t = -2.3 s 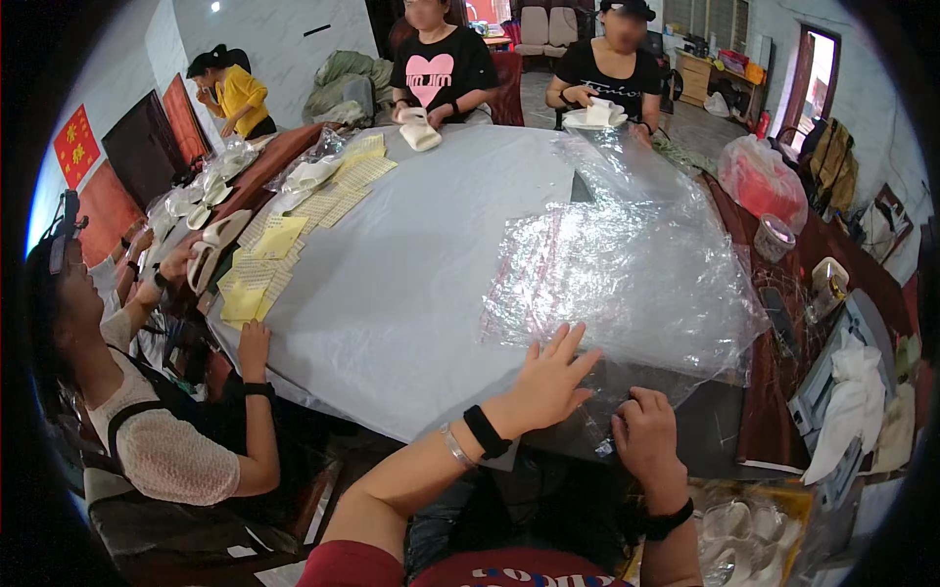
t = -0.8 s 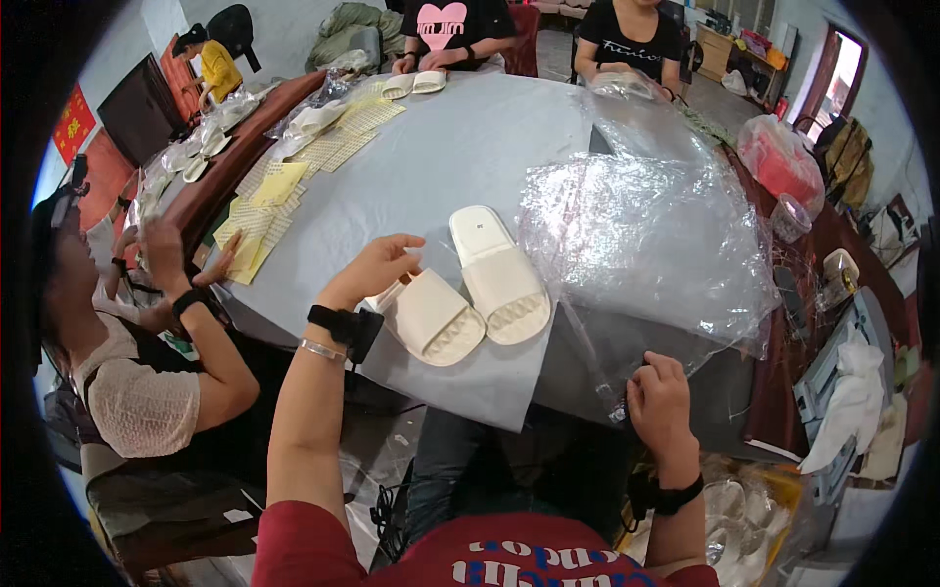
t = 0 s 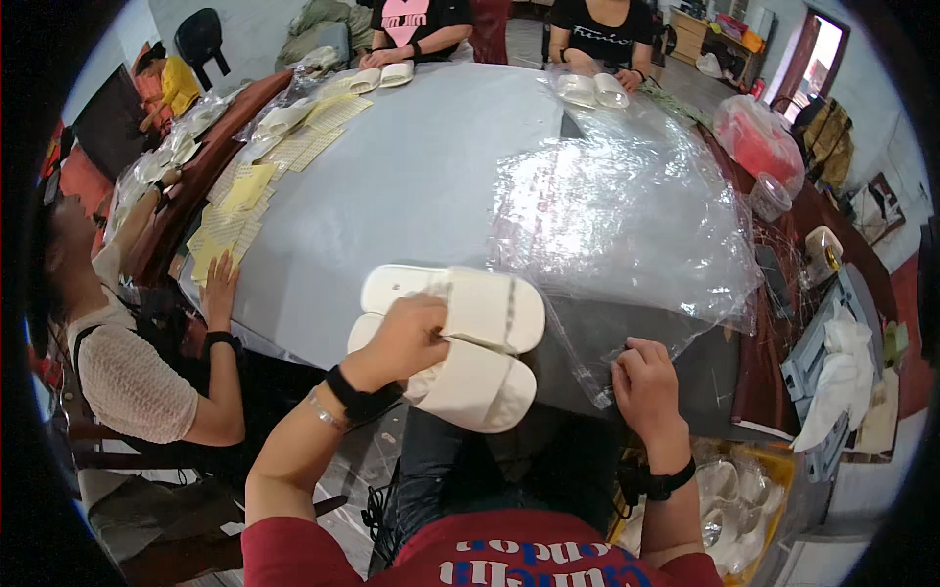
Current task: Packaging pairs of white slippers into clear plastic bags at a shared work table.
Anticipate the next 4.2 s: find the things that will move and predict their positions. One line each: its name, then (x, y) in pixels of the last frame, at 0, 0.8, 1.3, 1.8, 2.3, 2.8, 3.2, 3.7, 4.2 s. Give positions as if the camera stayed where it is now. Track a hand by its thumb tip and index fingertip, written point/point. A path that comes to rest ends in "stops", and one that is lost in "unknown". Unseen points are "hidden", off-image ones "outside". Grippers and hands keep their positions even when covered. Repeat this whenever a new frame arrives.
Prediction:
pair of white slippers: (452, 343) (482, 326) (548, 310) (558, 309) (550, 312) (527, 307) (561, 357) (567, 365) (571, 367)
clear plastic bag: (639, 316) (602, 326) (619, 317) (594, 322) (571, 325) (542, 327) (565, 361) (569, 366) (573, 368)
left hand: (449, 345)/(449, 330) (474, 331)/(477, 315) (537, 316)/(525, 309) (523, 322)/(518, 289) (473, 274)/(469, 257) (441, 255)/(443, 229) (486, 332)/(482, 316) (513, 250)/(499, 264) (546, 273)/(546, 243)
right hand: (619, 367)/(625, 362) (586, 393)/(591, 389) (543, 413)/(548, 409) (591, 390)/(607, 369) (595, 375)/(604, 342) (593, 371)/(606, 330) (579, 376)/(595, 332) (595, 376)/(607, 332) (597, 353)/(627, 296)

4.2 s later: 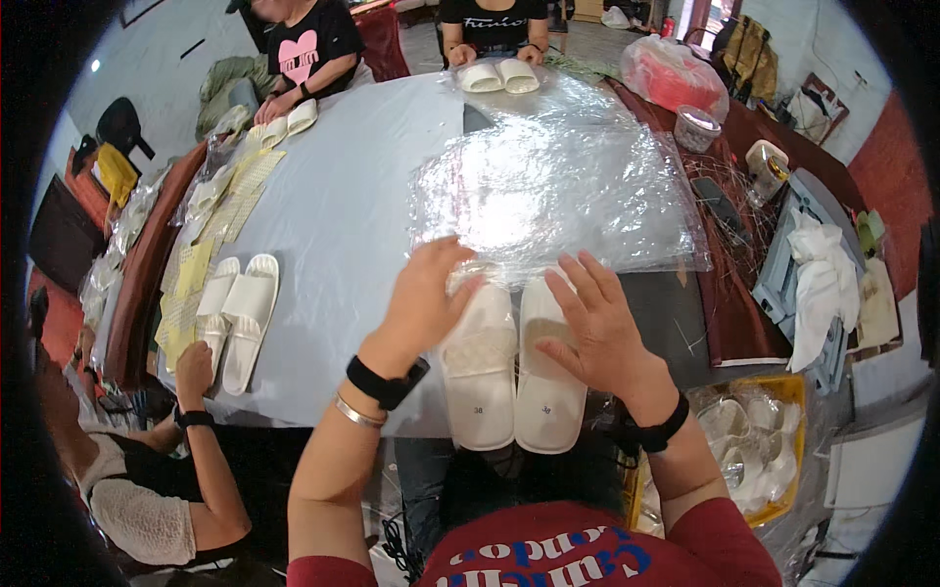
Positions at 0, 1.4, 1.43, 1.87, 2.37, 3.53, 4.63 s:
pair of white slippers: (515, 362) (514, 347) (516, 349) (518, 348) (522, 344) (510, 335) (538, 282)
clear plastic bag: (519, 362) (522, 355) (524, 357) (524, 355) (532, 353) (512, 351) (551, 290)
left hand: (468, 277)/(459, 247) (480, 420)/(454, 376) (477, 416)/(449, 370) (515, 453)/(503, 429) (530, 442)/(523, 390) (512, 451)/(492, 417) (540, 401)/(497, 351)
right hand: (540, 341)/(551, 277) (524, 468)/(516, 440) (527, 455)/(519, 426) (537, 444)/(536, 399) (535, 421)/(532, 374) (515, 375)/(502, 352) (564, 300)/(572, 265)

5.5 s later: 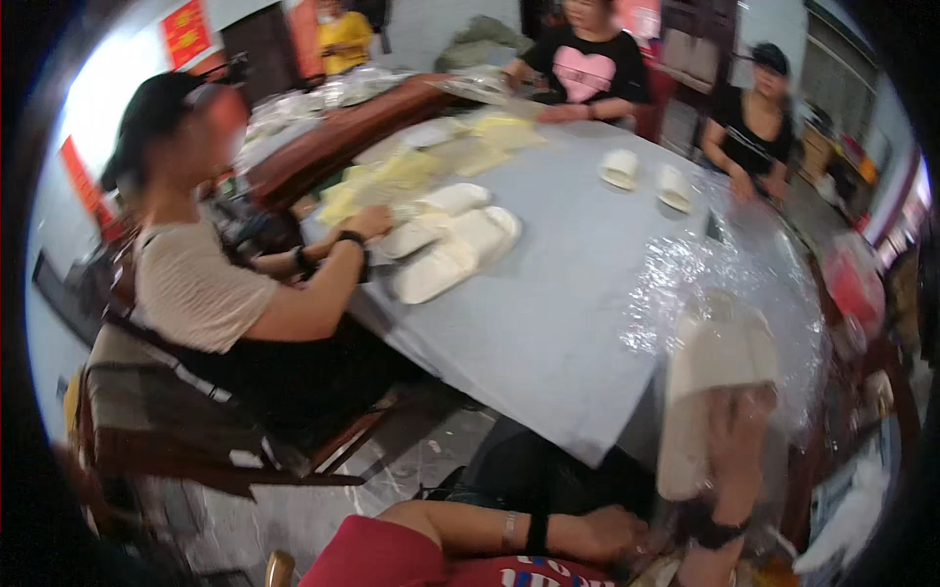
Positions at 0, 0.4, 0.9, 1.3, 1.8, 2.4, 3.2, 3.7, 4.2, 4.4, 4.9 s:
pair of white slippers: (712, 382) (721, 359) (700, 389) stops
clear plastic bag: (712, 414) (709, 396) (712, 413) (724, 417) (724, 417) (724, 417) (724, 417) (724, 417) (702, 409) (696, 403) (702, 409)
left hand: (635, 554)/(641, 546) (626, 522)/(641, 509) (609, 518)/(619, 514) (576, 456)/(576, 440) (587, 462)/(605, 426) (579, 433)/(592, 407) (567, 420)/(593, 400) (591, 440)/(620, 416) (621, 444)/(629, 419) (623, 443)/(627, 426) (661, 423)/(664, 400)
right hand: (720, 404)/(733, 387) (717, 372)/(727, 360) (654, 510)/(672, 481) (705, 489)/(734, 464) (705, 497)/(718, 483) (739, 515)/(759, 501) (747, 502)/(759, 476) (717, 504)/(722, 485) (733, 495)/(734, 498) (745, 480)/(739, 486) (771, 469)/(785, 454)

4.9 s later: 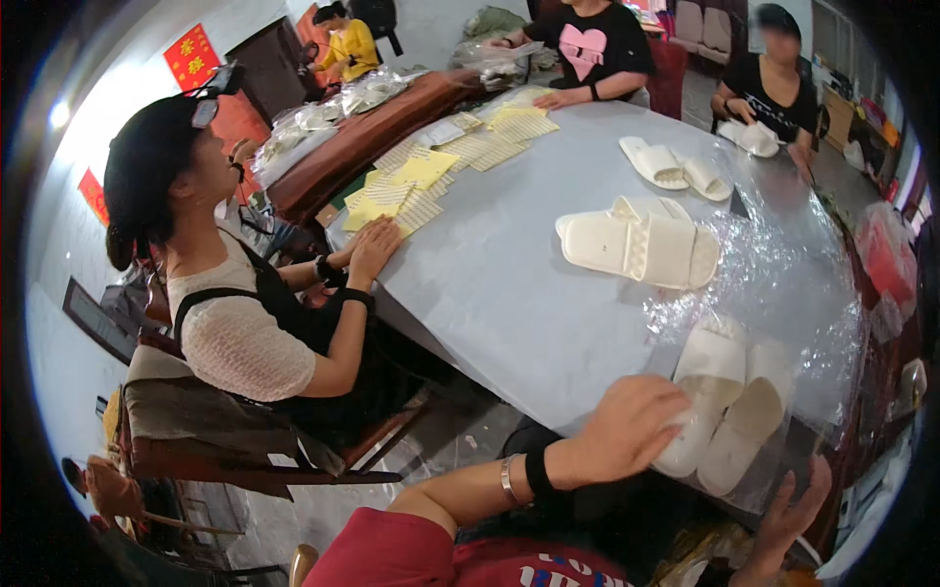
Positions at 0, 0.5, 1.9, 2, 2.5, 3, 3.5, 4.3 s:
clear plastic bag: (721, 414) (732, 385) (744, 401) (742, 401) (742, 396) (732, 386) (726, 384) (717, 389)
left hand: (680, 425)/(684, 401) (672, 446)/(692, 407) (674, 457)/(688, 421) (673, 458)/(689, 421) (673, 459)/(686, 422) (676, 463)/(695, 426) (684, 463)/(700, 425) (659, 469)/(677, 442)
right hand: (800, 474)/(815, 458) (697, 461)/(723, 427) (722, 460)/(758, 438) (724, 463)/(760, 443) (699, 462)/(741, 436) (698, 455)/(722, 424) (710, 453)/(730, 421) (680, 480)/(724, 421)

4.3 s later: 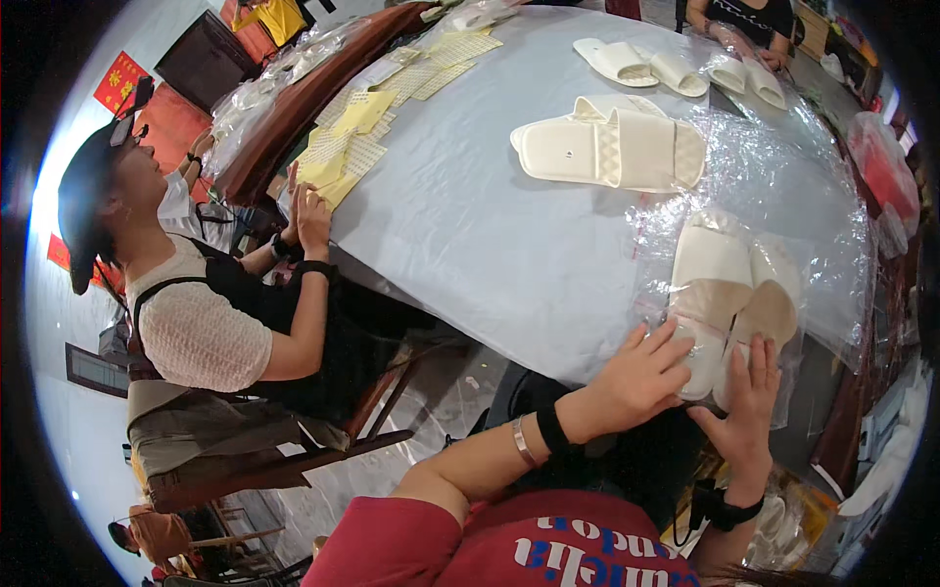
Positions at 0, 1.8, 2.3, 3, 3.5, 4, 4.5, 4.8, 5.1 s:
pair of white slippers: (728, 308) (742, 295) (792, 284) hidden hidden (720, 549) (750, 528) hidden hidden
clear plastic bag: (730, 314) (718, 291) (775, 273) (755, 275) (736, 504) (719, 549) (750, 528) hidden hidden
left hand: (669, 403)/(686, 372) (667, 350)/(664, 348) (689, 288)/(671, 287) (766, 331)/(779, 280) (737, 335)/(758, 322) (692, 374)/(703, 358) (664, 401)/(683, 364) (657, 400)/(680, 351) (670, 408)/(693, 358)
right hand: (693, 411)/(736, 345) (725, 366)/(735, 338) (768, 327)/(782, 316) (833, 342)/(839, 333) unknown

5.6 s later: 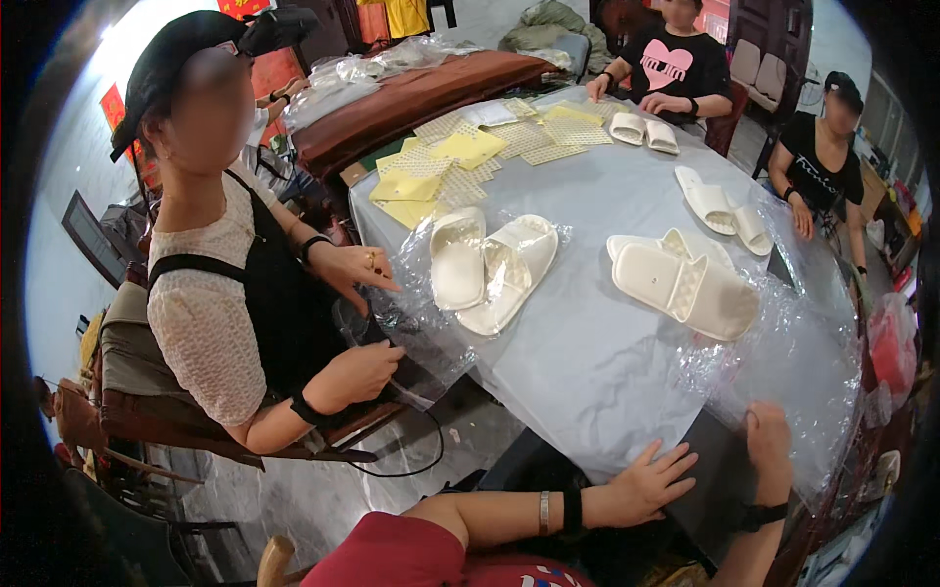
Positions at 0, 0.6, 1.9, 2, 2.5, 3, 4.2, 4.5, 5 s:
clear plastic bag: (771, 367) (774, 390) (729, 485) (728, 487) (727, 481) (728, 483) (726, 487) (727, 484) (731, 473)
left hand: (657, 520)/(693, 482) (650, 514)/(687, 479) (692, 517)/(693, 523) (693, 520)/(690, 527) (681, 493)/(680, 492) (679, 468)/(688, 430) (676, 506)/(687, 499) (686, 493)/(692, 485) unknown
right hand: (751, 417)/(756, 414) (770, 439)/(771, 444) (673, 534)/(713, 510) (678, 534)/(712, 511) (721, 529)/(728, 521) (737, 531)/(742, 527) (686, 515)/(693, 513) stops

